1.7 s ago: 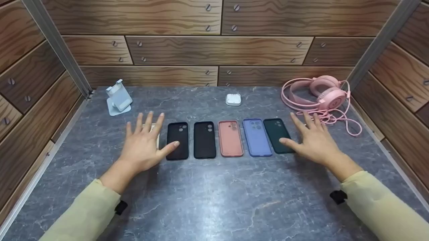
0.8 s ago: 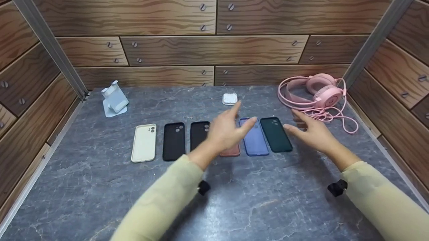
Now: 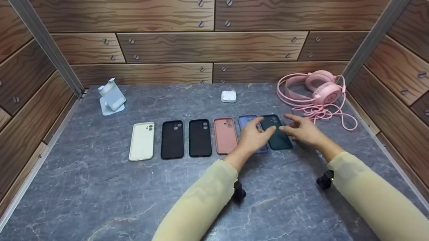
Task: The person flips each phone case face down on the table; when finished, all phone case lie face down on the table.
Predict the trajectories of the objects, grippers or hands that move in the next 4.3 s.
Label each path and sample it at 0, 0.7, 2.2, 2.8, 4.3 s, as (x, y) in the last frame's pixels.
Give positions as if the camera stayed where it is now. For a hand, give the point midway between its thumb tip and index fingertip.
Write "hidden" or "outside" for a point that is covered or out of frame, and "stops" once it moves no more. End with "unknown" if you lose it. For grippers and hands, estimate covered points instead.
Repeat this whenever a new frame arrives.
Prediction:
left hand: (273, 125) (274, 132) (274, 129) (273, 128) (281, 130)

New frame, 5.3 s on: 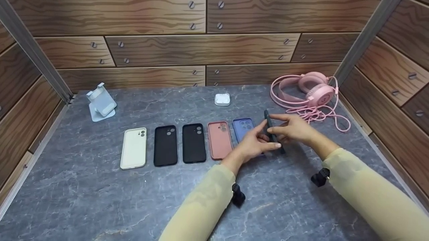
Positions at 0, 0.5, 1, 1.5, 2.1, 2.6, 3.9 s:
right hand: (273, 127) (275, 125) (279, 125) (281, 122) (286, 122) (284, 128) (284, 131)

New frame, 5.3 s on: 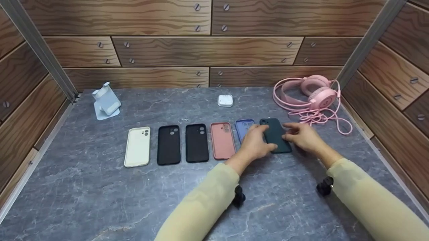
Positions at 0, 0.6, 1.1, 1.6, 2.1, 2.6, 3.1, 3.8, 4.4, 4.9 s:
left hand: (276, 137) (250, 135) (247, 139) (248, 140) (248, 140) (248, 140) (248, 140) (246, 139) (249, 138) (253, 137)
right hand: (287, 134) (270, 133) (263, 136) (263, 137) (263, 138) (263, 138) (263, 138) (264, 138) (269, 133) (267, 132)

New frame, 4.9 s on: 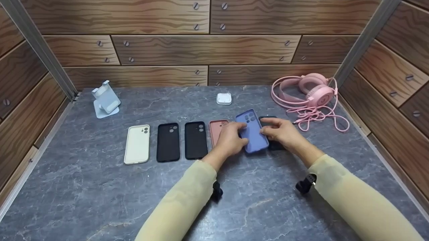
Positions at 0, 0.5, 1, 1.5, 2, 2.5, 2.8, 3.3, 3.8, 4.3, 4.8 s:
left hand: (251, 134) (256, 131) (255, 125) (254, 124) (253, 125) (252, 126) (251, 126) (248, 128) (245, 130) stops
right hand: (265, 129) (264, 127) (261, 127) (257, 127) (256, 128) (255, 129) (254, 130) (252, 134) (253, 136) (255, 130) (257, 129)

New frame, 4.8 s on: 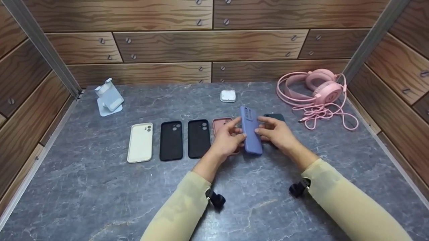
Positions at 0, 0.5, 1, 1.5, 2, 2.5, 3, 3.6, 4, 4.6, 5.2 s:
left hand: (250, 129) (251, 131) (250, 132) (249, 132) (249, 132) (248, 133) (249, 136) (250, 133) (228, 129) (224, 132) (225, 137)
right hand: (262, 128) (265, 128) (267, 129) (266, 132) (265, 133) (266, 134) (265, 134) (266, 133) (261, 128) (243, 131) (239, 137)

